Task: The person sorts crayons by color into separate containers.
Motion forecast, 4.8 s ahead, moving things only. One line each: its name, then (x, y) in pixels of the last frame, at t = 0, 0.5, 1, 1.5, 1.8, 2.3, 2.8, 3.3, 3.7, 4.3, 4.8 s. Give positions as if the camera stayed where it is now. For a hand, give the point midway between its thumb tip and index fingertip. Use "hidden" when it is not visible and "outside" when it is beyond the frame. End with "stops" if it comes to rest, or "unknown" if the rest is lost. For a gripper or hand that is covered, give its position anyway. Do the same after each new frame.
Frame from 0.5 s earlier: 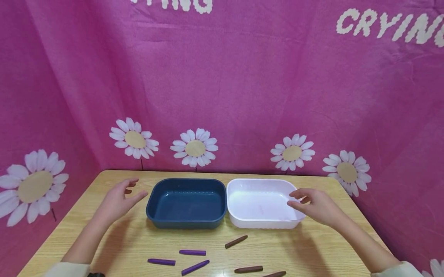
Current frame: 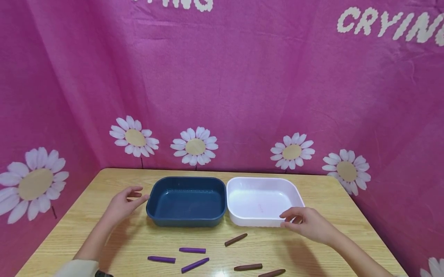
brown crayon: (272, 273) (272, 273) (272, 272) (269, 267) (266, 264) (257, 246) (247, 227) (240, 216) (233, 208) (223, 199) (210, 200)
right hand: (280, 219) (273, 254) (271, 270) (271, 270) (268, 260) (259, 244) (249, 224) (242, 215) (236, 207) (226, 198) (215, 198)

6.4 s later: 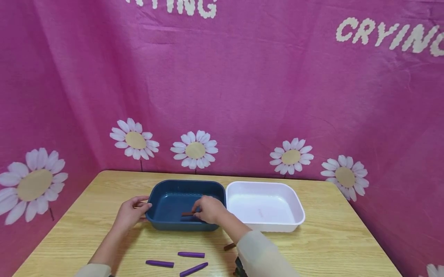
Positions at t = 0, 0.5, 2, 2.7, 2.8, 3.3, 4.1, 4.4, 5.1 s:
right hand: (198, 211) (195, 212) (206, 209) (216, 212) (217, 214) (225, 224) (239, 244) (243, 253) (247, 265)

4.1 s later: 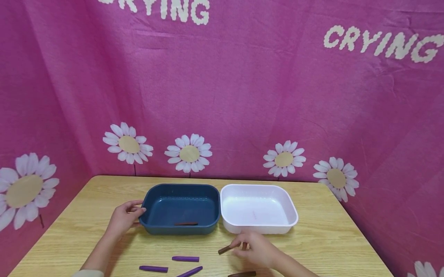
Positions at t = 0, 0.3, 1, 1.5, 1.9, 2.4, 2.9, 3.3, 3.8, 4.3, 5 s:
brown crayon: (242, 275) (242, 275) (242, 275) (239, 275) (239, 273) (239, 259) (237, 246) (234, 237) (231, 230) (227, 223) (218, 212)
right hand: (234, 246) (238, 255) (242, 267) (242, 270) (242, 269) (241, 257) (239, 244) (237, 236) (235, 228) (230, 221) (222, 211)

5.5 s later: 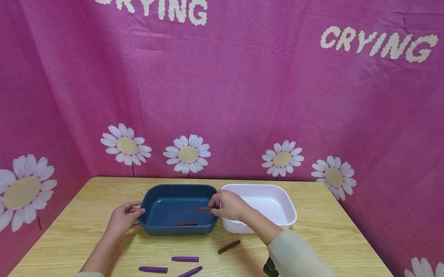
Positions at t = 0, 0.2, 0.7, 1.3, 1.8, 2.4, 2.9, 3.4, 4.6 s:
brown crayon: (209, 209) (206, 207) (199, 207) (189, 208) (186, 212) (185, 220) (188, 211) (191, 212) (191, 212)
right hand: (213, 207) (211, 206) (204, 206) (196, 207) (192, 210) (190, 215) (192, 212) (197, 209) (208, 215)

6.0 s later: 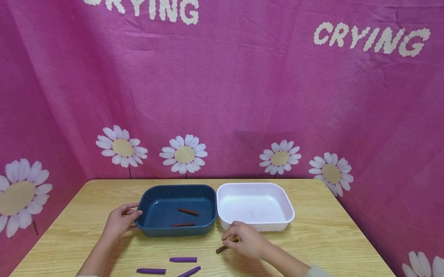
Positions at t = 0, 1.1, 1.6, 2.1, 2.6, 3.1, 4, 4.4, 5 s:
brown crayon: (226, 246) (227, 247) (229, 245) (226, 238) (222, 232) (218, 225) (208, 214) (203, 210) (199, 207)
right hand: (226, 237) (231, 243) (233, 241) (229, 235) (226, 229) (222, 222) (213, 213) (210, 209) (206, 206)

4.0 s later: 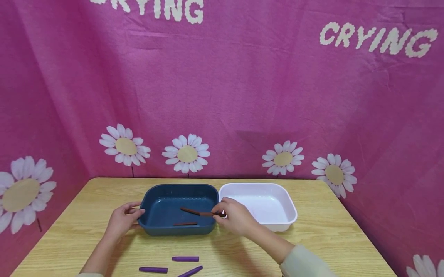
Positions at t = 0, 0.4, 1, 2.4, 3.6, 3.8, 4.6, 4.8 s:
brown crayon: (212, 214) (207, 210) (203, 206) (189, 211) (187, 215) (186, 215) (187, 219) (187, 220)
right hand: (216, 212) (213, 209) (209, 205) (196, 209) stops

